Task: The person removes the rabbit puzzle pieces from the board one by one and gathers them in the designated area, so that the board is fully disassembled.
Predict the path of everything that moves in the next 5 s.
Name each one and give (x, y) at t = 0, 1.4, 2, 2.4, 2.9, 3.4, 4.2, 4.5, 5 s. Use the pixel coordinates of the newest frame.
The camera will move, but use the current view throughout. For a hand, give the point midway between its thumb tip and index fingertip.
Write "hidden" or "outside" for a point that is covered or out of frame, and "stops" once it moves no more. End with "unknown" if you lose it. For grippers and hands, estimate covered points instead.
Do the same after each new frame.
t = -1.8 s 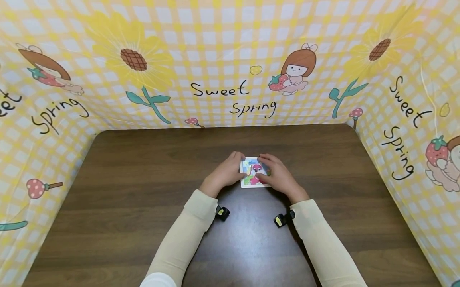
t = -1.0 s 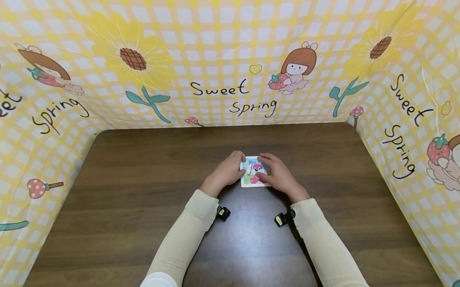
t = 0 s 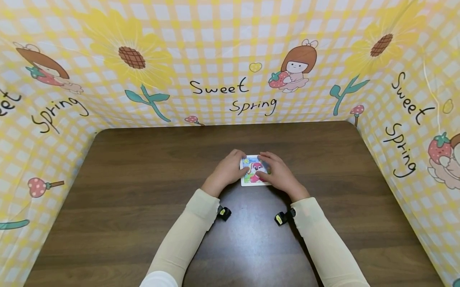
blue and yellow-green corner puzzle piece: (247, 161) (246, 162) (246, 161) (246, 161) (246, 161) (246, 161) (205, 163) (191, 166) (181, 168)
left hand: (239, 163) (238, 162) (238, 161) (238, 161) (238, 160) (237, 160) (196, 162) (182, 165) (172, 167)

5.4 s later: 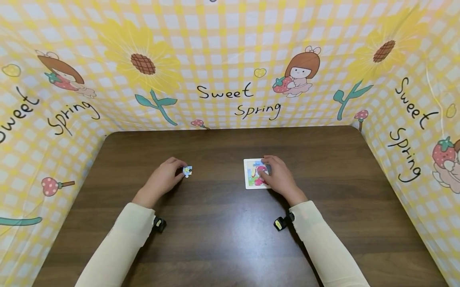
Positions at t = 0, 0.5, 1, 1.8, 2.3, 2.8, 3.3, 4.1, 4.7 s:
left hand: (179, 170) (189, 167) (227, 161) (250, 165) stops

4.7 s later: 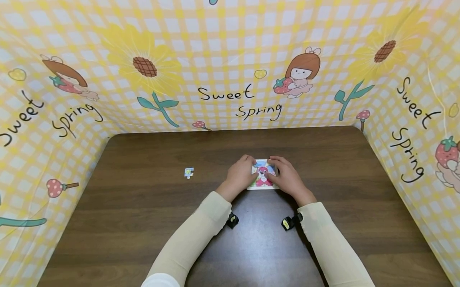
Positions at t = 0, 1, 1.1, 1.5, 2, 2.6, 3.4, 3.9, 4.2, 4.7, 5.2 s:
blue and pink edge puzzle piece: (262, 164) (262, 164) (262, 164) (262, 164) (261, 164) (235, 161) (210, 171) stops
left hand: (249, 168) (247, 164) (247, 164) (247, 164) (246, 162) (221, 161) (197, 171) (195, 172) (194, 172) (195, 172) (216, 161)

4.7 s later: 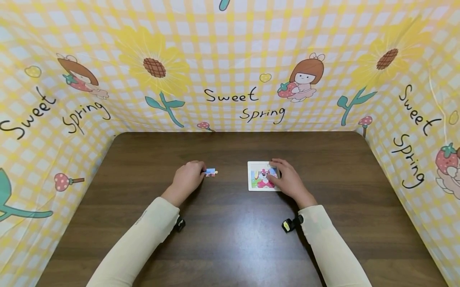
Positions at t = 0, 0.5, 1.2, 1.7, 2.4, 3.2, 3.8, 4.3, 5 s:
left hand: (198, 171) (219, 162) (246, 164) (258, 166) (260, 168) stops

